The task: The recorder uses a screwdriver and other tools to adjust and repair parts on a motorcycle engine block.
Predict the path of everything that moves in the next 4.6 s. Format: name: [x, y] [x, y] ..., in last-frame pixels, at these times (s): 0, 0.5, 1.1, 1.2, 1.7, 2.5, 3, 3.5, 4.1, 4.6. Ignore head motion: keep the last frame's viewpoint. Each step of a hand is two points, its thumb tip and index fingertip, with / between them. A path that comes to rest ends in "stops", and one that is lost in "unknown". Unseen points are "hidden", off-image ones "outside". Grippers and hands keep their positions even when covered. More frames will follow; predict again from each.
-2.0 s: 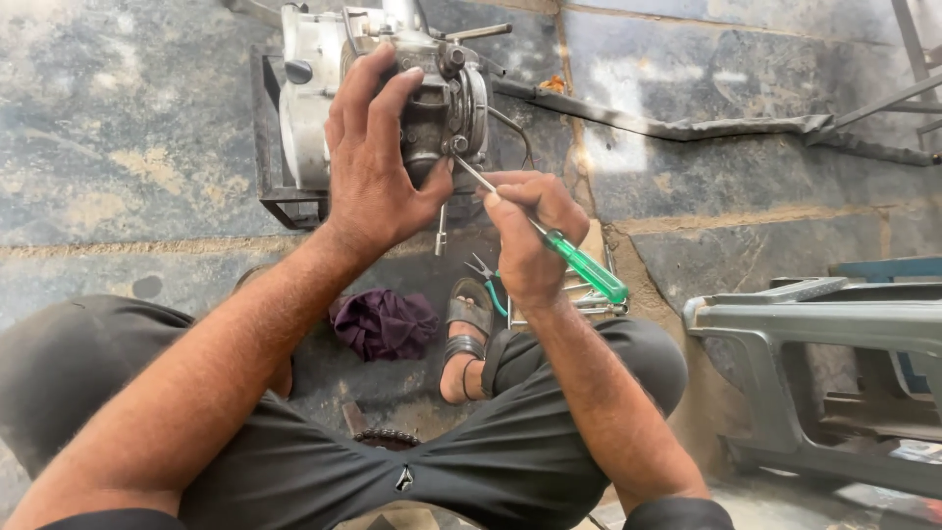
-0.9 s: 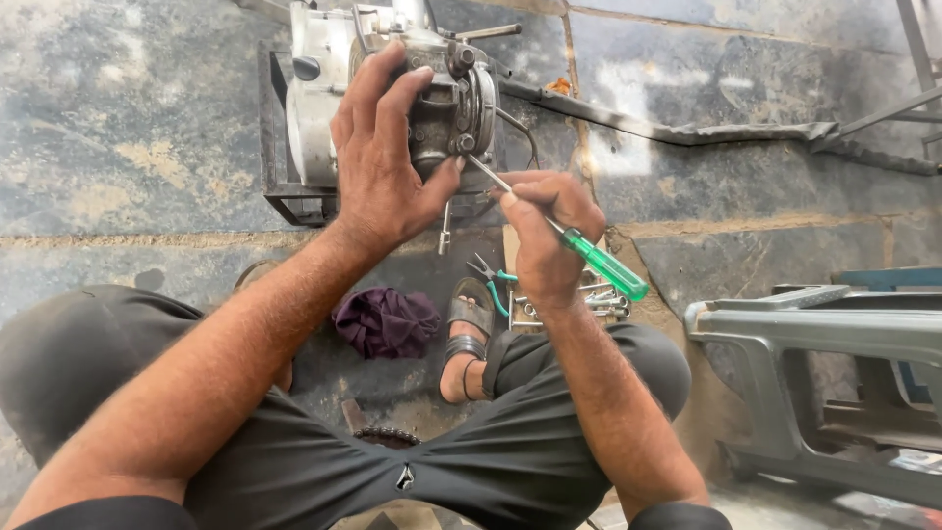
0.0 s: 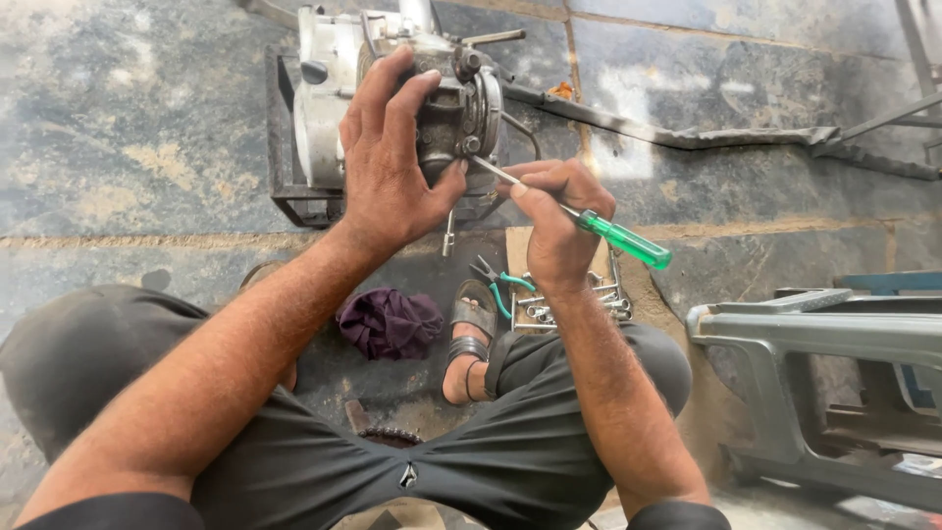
green-handled screwdriver: [584, 219] [587, 214] [592, 218] [590, 218] [568, 237] [592, 180] [602, 103] [599, 85] [611, 109] [606, 103]
right hand: [523, 188]/[522, 188] [525, 187]/[524, 185] [531, 188]/[530, 186] [534, 187]/[532, 185] [518, 193]/[513, 178] [529, 165]/[512, 151] [541, 127]/[517, 120] [544, 125]/[527, 114] [530, 140]/[528, 140] [523, 146]/[525, 142]

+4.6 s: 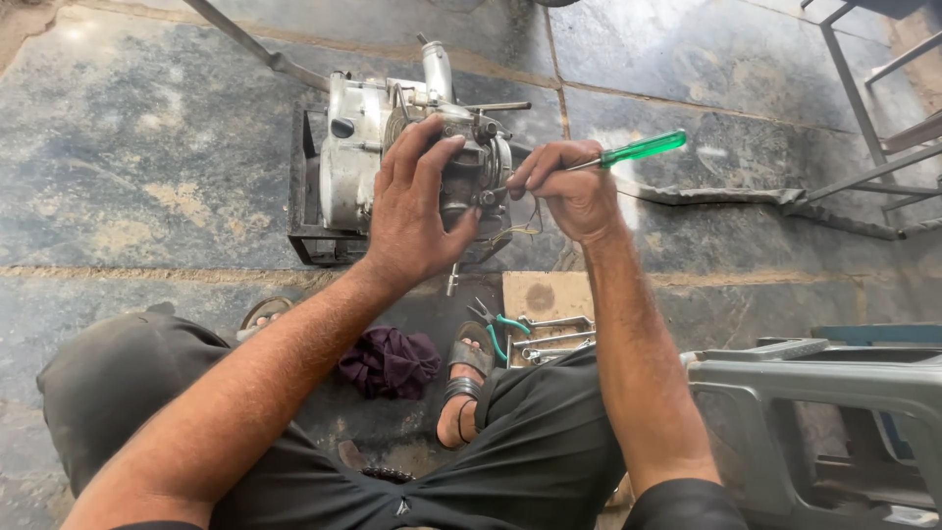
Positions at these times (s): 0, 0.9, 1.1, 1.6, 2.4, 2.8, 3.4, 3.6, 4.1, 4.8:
green-handled screwdriver: [603, 159] [576, 212] [577, 208] [574, 183] [572, 197] [543, 209] [550, 197] [576, 170] [596, 205] [559, 220]
right hand: [530, 193]/[533, 189] [515, 182]/[501, 176] [514, 170]/[501, 166] [504, 161]/[486, 164] [513, 174]/[495, 176] [503, 189]/[489, 187] [506, 164]/[493, 155] [524, 136]/[515, 114] [538, 162]/[531, 151] [505, 171]/[515, 189]

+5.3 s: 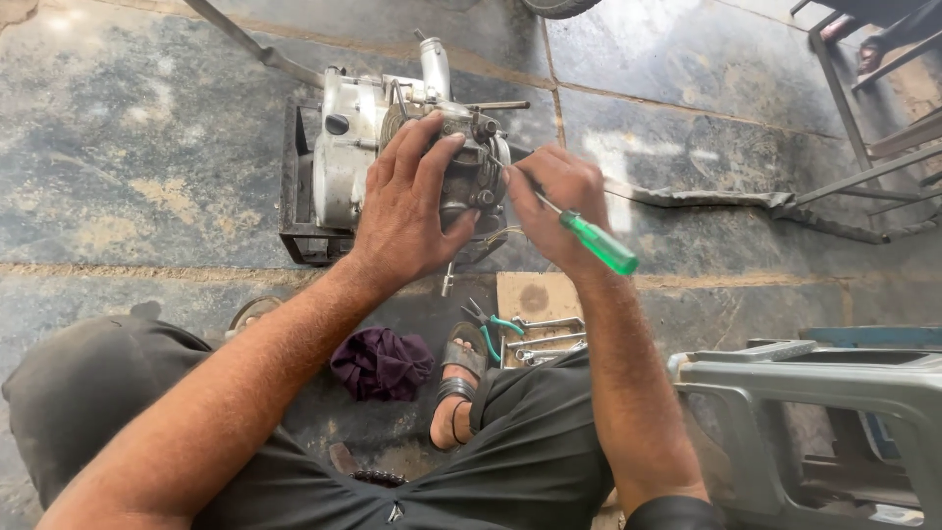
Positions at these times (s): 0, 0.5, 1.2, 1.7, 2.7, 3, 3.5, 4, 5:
green-handled screwdriver: [567, 219] [437, 248] [564, 173] [556, 198] [526, 256] [496, 280] [481, 290] [483, 294] [572, 279]
left hand: [464, 221]/[453, 138] [455, 198]/[457, 146] [456, 217]/[444, 136] [457, 222]/[444, 136] [461, 221]/[450, 135] [465, 221]/[445, 136] [469, 223]/[452, 141] [469, 225]/[458, 141] [469, 232]/[464, 147]
right hand: [512, 167]/[520, 183] [468, 188]/[475, 195] [499, 162]/[512, 184] [498, 166]/[508, 183] [496, 189]/[511, 202] [481, 209]/[494, 226] [488, 212]/[493, 222] [490, 213]/[494, 219] [521, 217]/[526, 209]

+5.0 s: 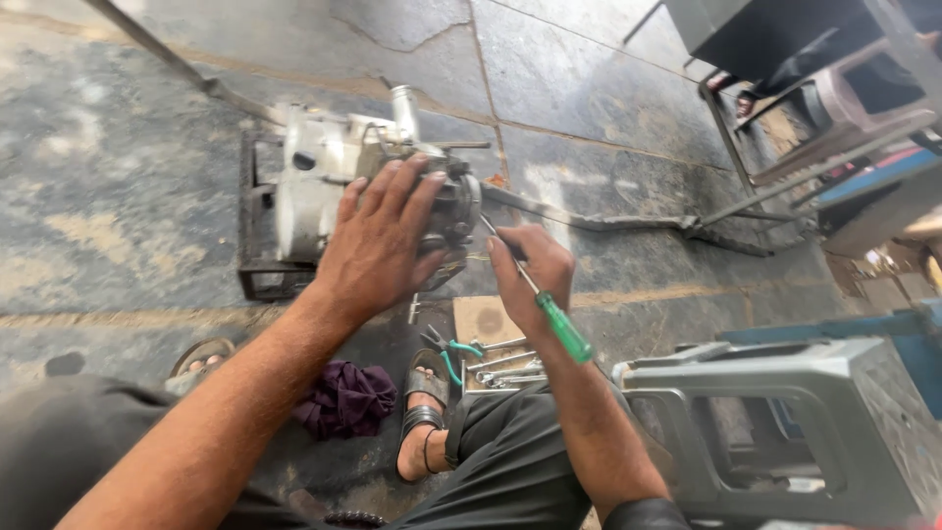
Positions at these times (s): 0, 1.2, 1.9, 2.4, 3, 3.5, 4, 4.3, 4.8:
green-handled screwdriver: [542, 299] [573, 122] [559, 120] [538, 141] [542, 155] [620, 209] [654, 200] [669, 196] [649, 192]
left hand: [439, 257]/[433, 176] [434, 261]/[411, 162] [415, 287]/[405, 152] [419, 289]/[410, 150] [424, 286]/[416, 141] [428, 295]/[427, 155] [432, 310]/[425, 159] [432, 315]/[433, 168] [435, 316]/[444, 179]
right hand: [490, 241]/[494, 233] [536, 143]/[519, 129] [528, 145]/[517, 131] [504, 160]/[495, 150] [514, 181]/[507, 180] [589, 223]/[574, 213] [617, 215]/[602, 210] [635, 210]/[618, 208] [616, 203]/[607, 199]

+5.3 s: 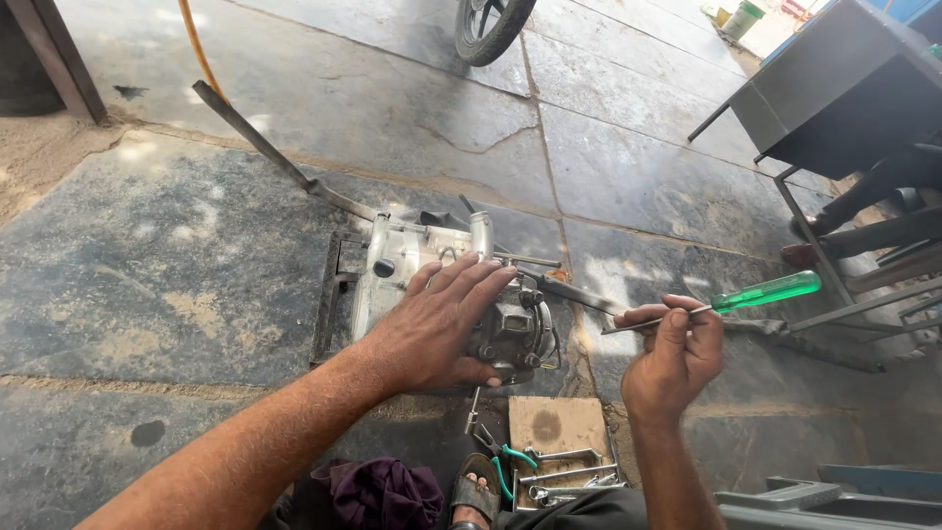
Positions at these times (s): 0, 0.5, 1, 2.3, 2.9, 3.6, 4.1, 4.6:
green-handled screwdriver: [715, 305] [691, 315] [694, 310] [693, 316] [666, 316] [619, 317] [636, 342] [624, 326]
left hand: [493, 394]/[512, 270] [494, 394]/[511, 268] [493, 391]/[511, 269] [488, 381]/[500, 261] [486, 375]/[490, 255] [437, 274]/[435, 253] [447, 305]/[443, 278] [454, 306]/[451, 260]
right hand: [680, 314]/[671, 301] [655, 309]/[652, 302] [665, 310]/[648, 307] [662, 314]/[642, 301] [637, 311]/[619, 299] [584, 313]/[577, 304] [585, 315]/[586, 303] [584, 316]/[572, 304]

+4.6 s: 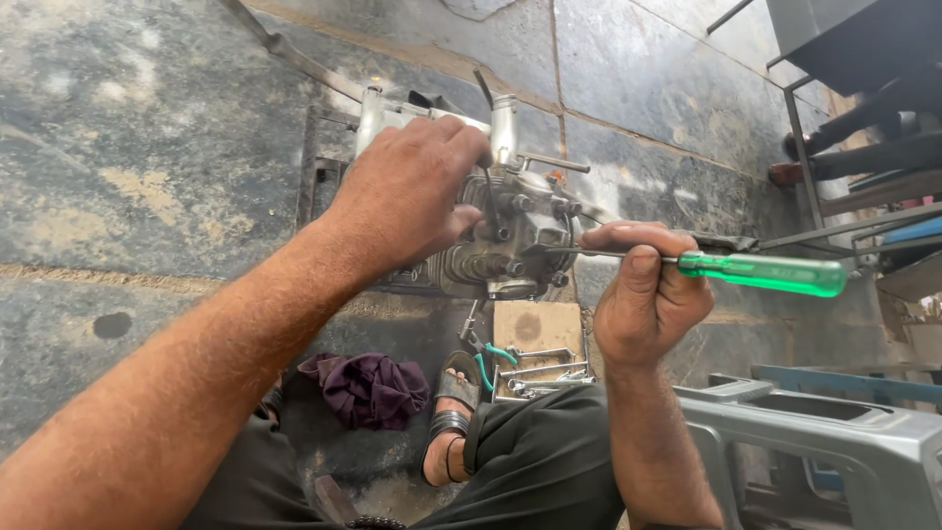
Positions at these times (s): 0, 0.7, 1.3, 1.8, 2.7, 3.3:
green-handled screwdriver: [686, 262] [734, 276] [744, 268] [739, 268] [695, 256] [685, 225]
left hand: [471, 221]/[472, 165] [464, 149]/[469, 122] [488, 164]/[471, 109] [488, 169]/[471, 111] [474, 193]/[457, 139] [487, 205]/[468, 148]
right hand: [641, 247]/[622, 231] [698, 274]/[680, 248] [710, 272]/[686, 250] [703, 268]/[689, 240] [676, 248]/[663, 234] [668, 211]/[654, 211]

